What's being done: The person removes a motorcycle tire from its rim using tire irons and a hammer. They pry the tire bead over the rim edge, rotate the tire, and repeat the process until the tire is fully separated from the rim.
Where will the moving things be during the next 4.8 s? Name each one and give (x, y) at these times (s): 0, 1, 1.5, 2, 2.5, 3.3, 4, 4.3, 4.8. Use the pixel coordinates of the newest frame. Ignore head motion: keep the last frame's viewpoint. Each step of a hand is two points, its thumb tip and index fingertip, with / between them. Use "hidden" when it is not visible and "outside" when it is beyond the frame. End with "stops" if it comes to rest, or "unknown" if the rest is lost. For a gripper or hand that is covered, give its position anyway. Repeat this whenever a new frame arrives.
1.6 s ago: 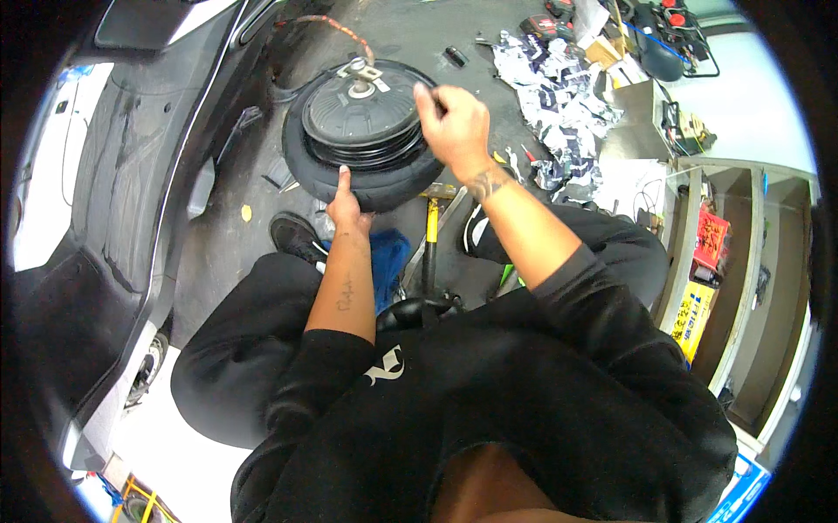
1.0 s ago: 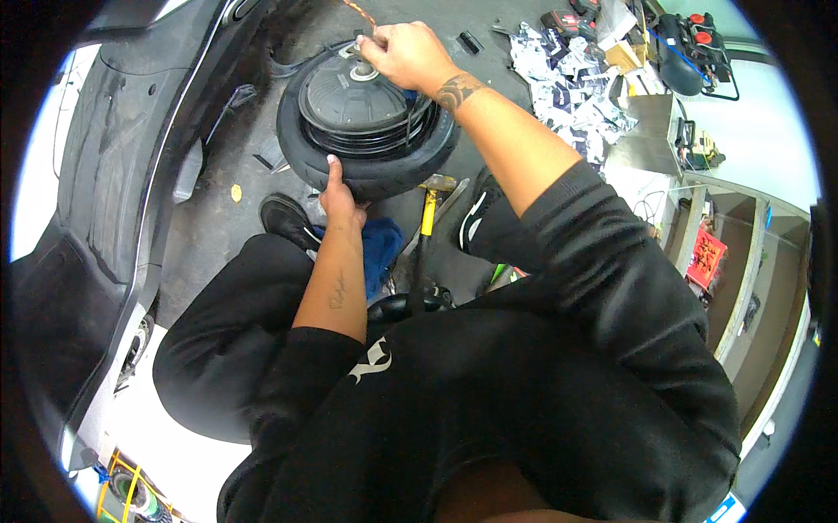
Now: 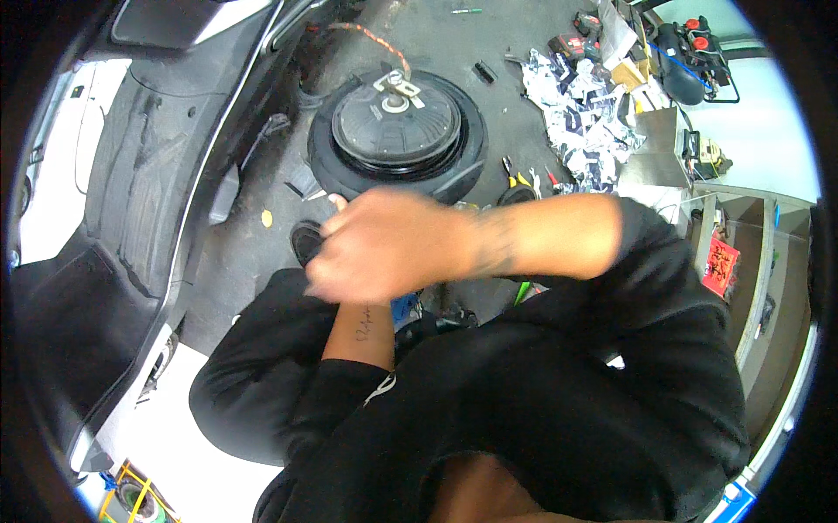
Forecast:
scooter wheel with black tire and hub motor: (397, 132) (396, 142) (395, 142) (436, 131) (427, 114) (404, 86) (389, 103) (390, 103) (387, 116)
left hand: (351, 198)/(375, 196) (330, 185)/(343, 198) (309, 174)/(328, 187) (328, 159)/(342, 181) (318, 130)/(336, 162) (292, 98)/(313, 100) (279, 161)/(294, 161) (295, 140)/(289, 154) (287, 167)/(294, 167)
right hand: (343, 287)/(354, 265) (379, 69)/(385, 60) (461, 81)/(454, 102) (474, 86)/(456, 106) (483, 69)/(474, 98) (468, 64)/(450, 85) (432, 50)/(444, 70) (329, 53)/(330, 67) (320, 63)/(334, 67)

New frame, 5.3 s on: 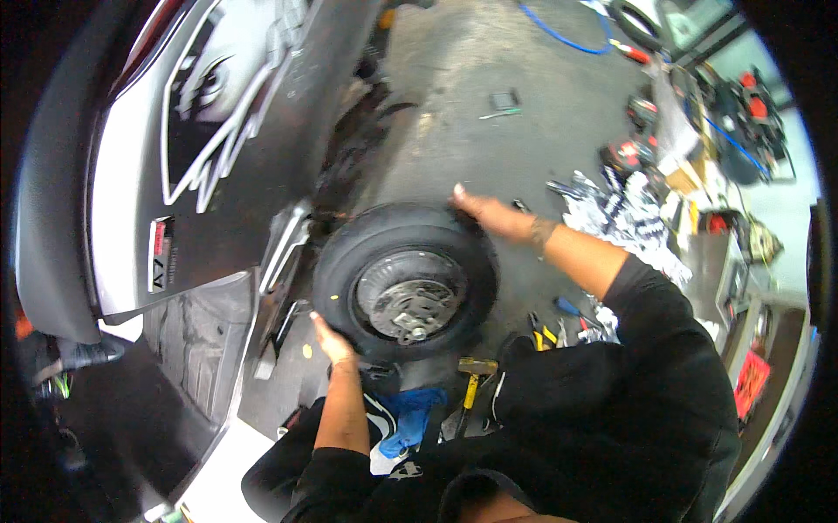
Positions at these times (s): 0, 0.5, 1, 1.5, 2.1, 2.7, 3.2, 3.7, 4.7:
blue rag: (412, 414) (412, 414) (412, 414) (412, 414) (408, 417) (414, 477) (410, 438) (432, 390) (327, 227)
left hand: (309, 313)/(323, 304) (312, 303)/(329, 290) (315, 304)/(333, 296) (340, 323)/(335, 327) (289, 476)/(265, 442) (396, 499)/(378, 437) (425, 412)/(423, 399) (433, 412)/(407, 342) (351, 301)/(301, 296)
right hand: (453, 184)/(451, 201) (502, 174)/(485, 184) (480, 212)/(478, 227) (532, 262)/(519, 280) (418, 421)/(406, 389) (423, 480)/(423, 467) (405, 421)/(409, 405) (412, 338)/(389, 293) (307, 241)/(302, 221)

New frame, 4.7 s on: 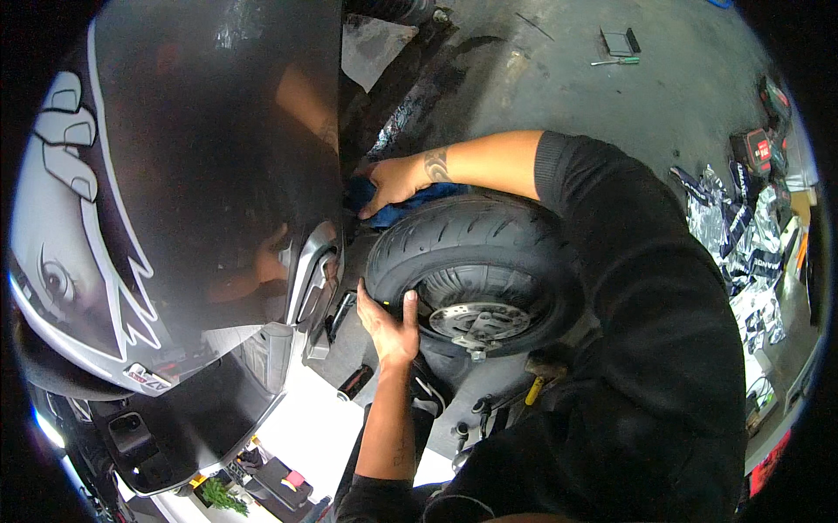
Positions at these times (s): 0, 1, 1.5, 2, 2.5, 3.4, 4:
scooter wheel with black tire and hub motor: (474, 281) (478, 281) (479, 274) (481, 254) (464, 335) stops
blue rag: (390, 201) (384, 195) (636, 134) (684, 383) hidden hidden hidden
left hand: (414, 295)/(358, 283) (410, 295)/(355, 287) (414, 281)/(360, 272) (419, 262)/(372, 241) (354, 522)/(480, 462) (464, 471)/(442, 455) (438, 388)/(430, 365)
right hand: (364, 221)/(363, 190) (375, 215)/(373, 195) (639, 151)/(642, 140) (685, 411)/(679, 397) unknown

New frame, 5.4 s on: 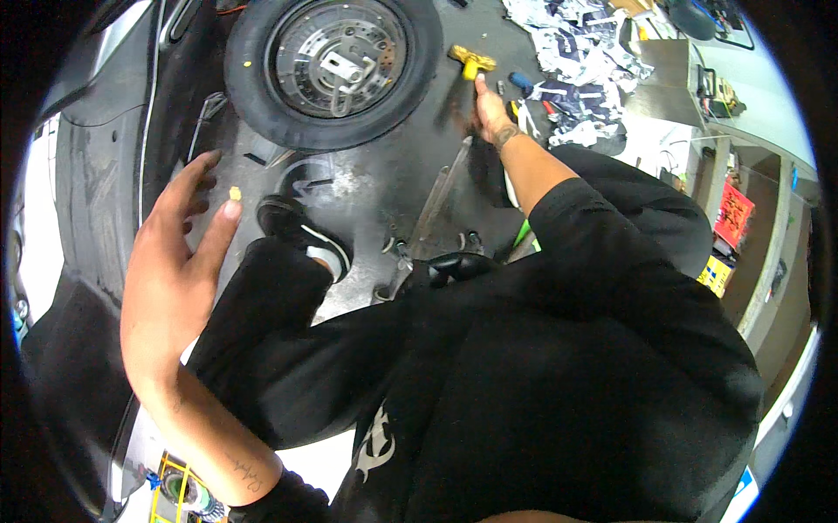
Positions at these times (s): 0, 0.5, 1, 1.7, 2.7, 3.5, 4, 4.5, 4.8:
scooter wheel with black tire and hub motor: (334, 60) (334, 60) (336, 50) (334, 51) (330, 41) (335, 44) (334, 44) (324, 46) (321, 46)
yellow-handled hammer: (471, 76) (430, 97) stops
flat steel tire iron: (449, 182) (446, 187) (545, 155) (483, 154) (315, 117) (364, 35) outside (148, 18) outside
left hand: (232, 206)/(209, 160) (226, 217)/(204, 177) (326, 81)/(280, 65) (318, 65)/(298, 87) (311, 43)/(319, 72) (321, 41)/(325, 73) (324, 43)/(320, 71) (317, 45)/(315, 75) (312, 48)/(312, 76)
right hand: (471, 82)/(453, 99) (441, 168)/(455, 171) (460, 89)/(460, 102) (442, 125)/(455, 134) (431, 110)/(427, 100) (434, 84)/(433, 82) (472, 94)/(470, 89) (433, 19)/(426, 18) (461, 23)/(456, 36)

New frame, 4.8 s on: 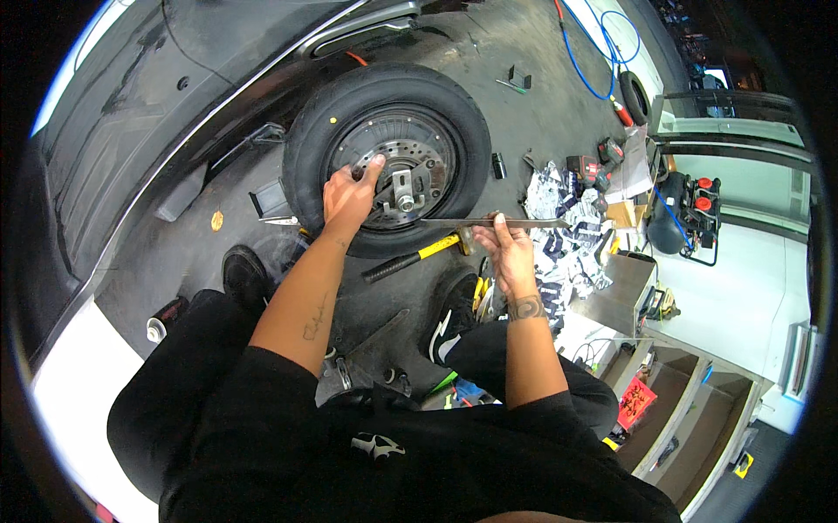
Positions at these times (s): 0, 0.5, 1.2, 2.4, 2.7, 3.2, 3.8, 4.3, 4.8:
flat steel tire iron: (498, 222) (464, 203) (445, 224) (402, 254) (408, 265) hidden hidden (402, 275) (392, 291)
left hand: (381, 157)/(356, 174) (369, 154)/(353, 172) (368, 155)/(349, 174) (389, 155)/(350, 162) (378, 149)/(342, 160) (376, 145)/(336, 151) (375, 149)/(341, 159) (383, 153)/(346, 162) (389, 125)/(358, 144)
right hand: (501, 215)/(488, 219) (456, 195)/(443, 206) (422, 218)/(421, 223) (399, 294)/(399, 288) (395, 300)/(393, 292) (387, 261)/(379, 249) (434, 231)/(423, 240) (402, 294)/(401, 292) (397, 311)/(399, 324)

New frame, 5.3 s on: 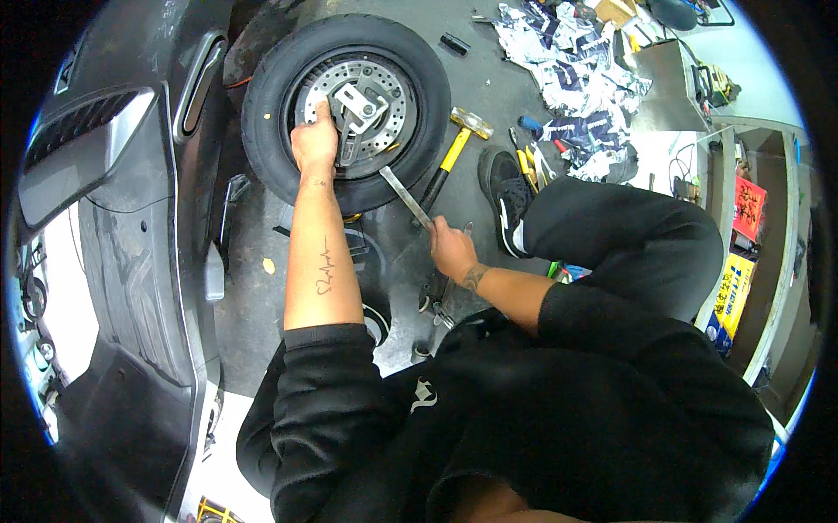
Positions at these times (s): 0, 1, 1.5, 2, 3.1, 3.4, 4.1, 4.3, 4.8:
flat steel tire iron: (420, 214) (390, 225) (381, 228) (373, 220) (366, 198) (367, 196) stops
left hand: (321, 99)/(314, 130) (306, 103)/(295, 131) (304, 98)/(290, 128) (301, 103)/(291, 135) (297, 109)/(295, 135) (303, 107)/(296, 137) (301, 127)/(316, 143) (297, 125)/(321, 130) (296, 125)/(311, 151)
right hand: (431, 229)/(438, 231) (391, 235)/(398, 234) (382, 236)/(387, 230) (380, 236)/(384, 230) (364, 202)/(372, 191) (367, 202)/(374, 189) (383, 104)/(401, 118) (369, 110)/(398, 112) (360, 114)/(382, 129)

